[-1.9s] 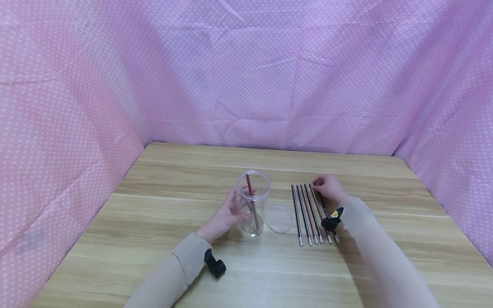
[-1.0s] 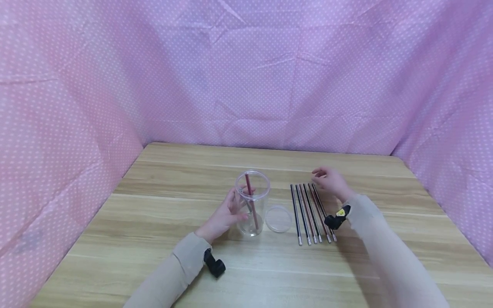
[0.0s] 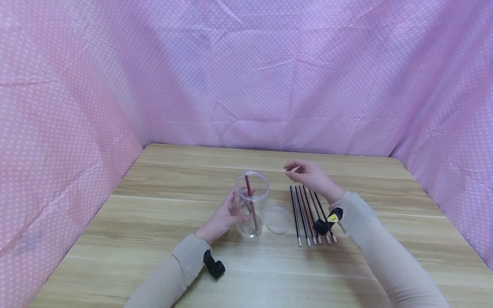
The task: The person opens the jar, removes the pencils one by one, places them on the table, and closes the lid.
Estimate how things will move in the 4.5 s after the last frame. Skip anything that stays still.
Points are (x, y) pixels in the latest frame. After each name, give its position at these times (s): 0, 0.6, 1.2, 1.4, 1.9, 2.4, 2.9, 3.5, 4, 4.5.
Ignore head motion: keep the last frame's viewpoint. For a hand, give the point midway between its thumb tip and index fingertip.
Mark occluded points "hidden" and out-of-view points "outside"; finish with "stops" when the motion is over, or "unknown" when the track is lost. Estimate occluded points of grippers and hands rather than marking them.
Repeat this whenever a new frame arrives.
right hand: (285, 172) (268, 171) (257, 174) (253, 175) (245, 184) (243, 184) (244, 186) (246, 191) (245, 190) (242, 185)

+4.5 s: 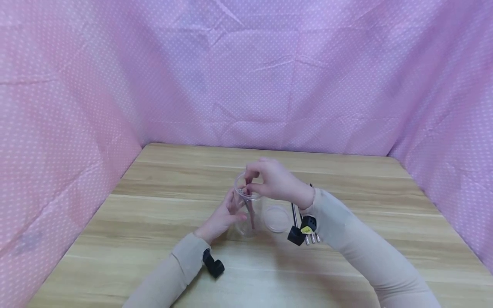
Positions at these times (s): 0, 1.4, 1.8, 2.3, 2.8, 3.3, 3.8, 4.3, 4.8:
red pencil: (250, 204) (282, 153) (291, 162) (294, 190) (304, 202) (320, 205) (337, 206) (340, 207) (337, 210)
right hand: (244, 187) (295, 114) (300, 130) (293, 158) (301, 171) (312, 174) (327, 175) (332, 180) (325, 182)

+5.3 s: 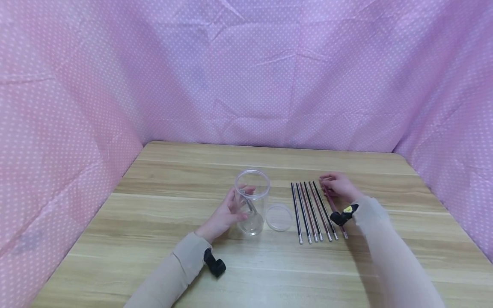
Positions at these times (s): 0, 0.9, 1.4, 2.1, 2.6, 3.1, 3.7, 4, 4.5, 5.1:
right hand: (321, 181) (319, 186) (319, 185) (313, 180) (301, 182) (287, 183) (277, 182) (271, 183) (265, 186) (250, 205)

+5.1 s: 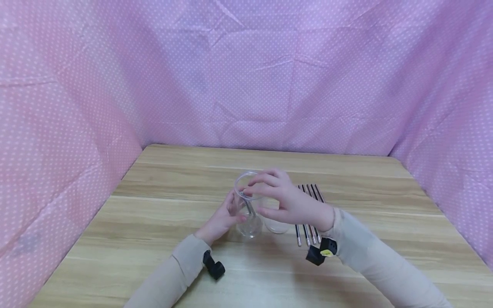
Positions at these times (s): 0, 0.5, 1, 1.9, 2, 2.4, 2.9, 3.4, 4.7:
red pencil: hidden hidden hidden (251, 195) (250, 195) (249, 196) (249, 195) (249, 193) (283, 151)
right hand: (248, 203) (245, 207) (245, 205) (247, 186) (247, 186) (246, 184) (242, 184) (242, 178) (295, 112)

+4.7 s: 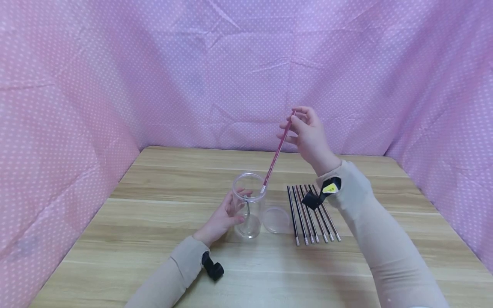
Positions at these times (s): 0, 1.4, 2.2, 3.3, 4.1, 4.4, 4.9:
red pencil: (278, 151) (316, 196) (333, 203) (332, 209) (331, 211) (329, 210) (326, 208)
right hand: (290, 113) (309, 164) (324, 175) (320, 184) (317, 186) stops

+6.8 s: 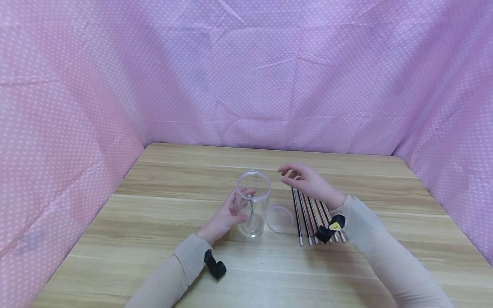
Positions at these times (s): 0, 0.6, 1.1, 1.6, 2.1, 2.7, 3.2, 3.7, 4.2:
right hand: (279, 177) (264, 181) (255, 196) (252, 203) (249, 205) (248, 200) (248, 190) stops

